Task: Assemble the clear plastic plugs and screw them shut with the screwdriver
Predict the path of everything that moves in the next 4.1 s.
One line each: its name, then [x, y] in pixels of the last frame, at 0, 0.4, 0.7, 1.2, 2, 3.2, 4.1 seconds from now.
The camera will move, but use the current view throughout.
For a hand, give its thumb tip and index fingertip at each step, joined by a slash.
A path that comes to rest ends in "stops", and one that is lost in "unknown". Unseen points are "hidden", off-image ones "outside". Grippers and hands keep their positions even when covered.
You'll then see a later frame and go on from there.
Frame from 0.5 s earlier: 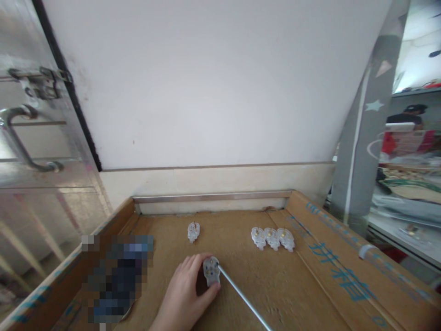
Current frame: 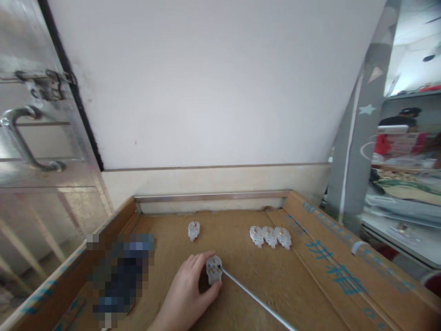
black and yellow screwdriver: hidden hidden [265, 236] [257, 222] [250, 224] [250, 227] [246, 225]
clear plastic plug body: [214, 270] [219, 289] [218, 290] [219, 288] stops
clear plastic plug cover: [214, 268] [218, 283] [217, 284] [219, 282] stops
left hand: [214, 282]/[217, 257] [219, 284]/[221, 269] [221, 294]/[222, 275] [218, 295]/[223, 271] stops

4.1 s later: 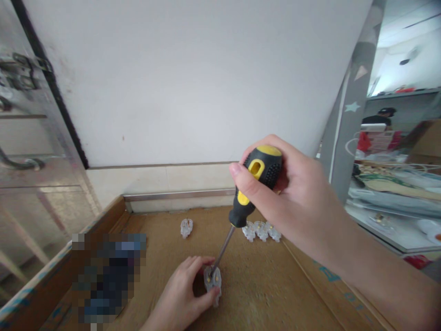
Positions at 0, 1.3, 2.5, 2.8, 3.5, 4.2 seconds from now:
clear plastic plug body: [213, 283] [215, 284] [228, 276] [222, 282] [216, 283] [216, 284]
clear plastic plug cover: [213, 278] [215, 278] [228, 270] [222, 278] [216, 279] [216, 280]
left hand: [211, 289]/[215, 264] [214, 285]/[216, 266] [161, 266]/[155, 234] [219, 294]/[224, 257] [218, 289]/[222, 256] [219, 288]/[221, 257]
right hand: [229, 168]/[244, 173] [215, 167]/[233, 170] [215, 175]/[246, 179] [214, 163]/[245, 171] [211, 164]/[245, 173] [213, 167]/[245, 175]

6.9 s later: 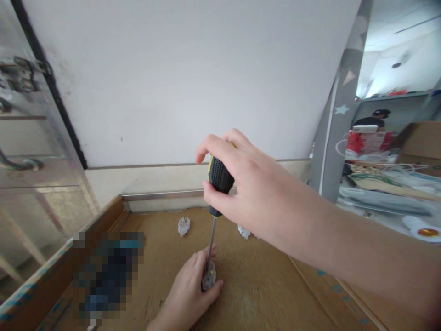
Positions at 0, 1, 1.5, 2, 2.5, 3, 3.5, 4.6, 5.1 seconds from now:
black and yellow screwdriver: [216, 211] [225, 192] [260, 245] [249, 259] [251, 252] stops
clear plastic plug body: [209, 276] [208, 277] [208, 277] [208, 277] [217, 258] [216, 255] [218, 254] [213, 257] [216, 266]
clear plastic plug cover: [209, 272] [208, 272] [208, 272] [208, 272] [217, 254] [215, 252] [217, 250] [221, 245] [222, 242]
small metal screw: hidden [203, 254] [190, 259] stops
left hand: [213, 281]/[216, 250] [202, 259]/[205, 245] [117, 270]/[133, 254] [176, 275]/[173, 239] [216, 278]/[221, 248] [180, 255]/[181, 229] [124, 232]/[123, 226] [217, 275]/[218, 239] [159, 239]/[155, 222]
right hand: [211, 179]/[199, 166] [227, 154]/[218, 131] [277, 252]/[288, 260] [261, 276]/[262, 268] [227, 257]/[224, 240] [215, 258]/[212, 249] [216, 255]/[213, 245] [219, 249]/[216, 238] [221, 249]/[219, 236]

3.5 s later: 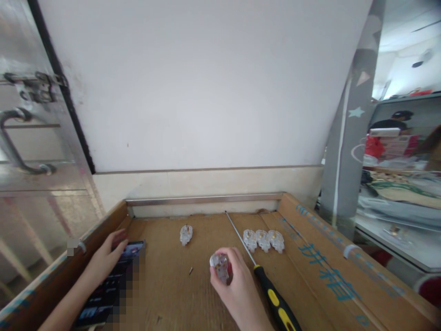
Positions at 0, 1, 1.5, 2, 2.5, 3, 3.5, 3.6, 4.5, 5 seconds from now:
clear plastic plug body: [220, 268] [215, 272] [218, 282] stops
clear plastic plug cover: [220, 263] [224, 258] [226, 254] [226, 255] [226, 254] [223, 252] [218, 253] [217, 253] [220, 250] [213, 252]
brass plug pin: hidden [227, 258] [229, 255] [229, 256] [228, 256] hidden hidden hidden [214, 256] [213, 253]
left hand: [126, 238]/[126, 231] [220, 291]/[221, 251] [160, 247]/[156, 229] unknown
right hand: [219, 268]/[216, 257] [222, 262]/[220, 249] [225, 262]/[222, 247] [225, 260]/[223, 245] [224, 260]/[223, 245] [222, 258]/[222, 247] [220, 257]/[219, 250] [219, 258]/[218, 252] [221, 254]/[220, 247] [215, 258]/[212, 252]

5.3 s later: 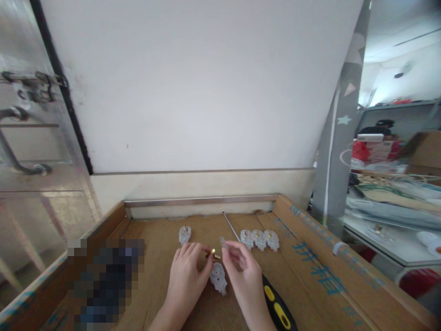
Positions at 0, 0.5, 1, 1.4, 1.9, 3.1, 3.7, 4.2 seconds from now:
clear plastic plug body: [218, 278] [218, 278] [221, 286] stops
clear plastic plug cover: [224, 245] [227, 251] [227, 257] [231, 248] [229, 247] [230, 264] [233, 262] [233, 252]
brass plug pin: [216, 257] [209, 256] [208, 259] [208, 261] [208, 261] [207, 260] [203, 257] [196, 252]
left hand: [209, 256]/[211, 257] [206, 256]/[207, 257] [214, 275]/[218, 276] [184, 256]/[187, 247] unknown
right hand: [224, 249]/[224, 246] [233, 245]/[233, 240] [235, 247]/[235, 240] [236, 251]/[236, 240] [234, 252]/[234, 240] [238, 252]/[234, 247] [235, 259]/[224, 249] [237, 248]/[233, 239]

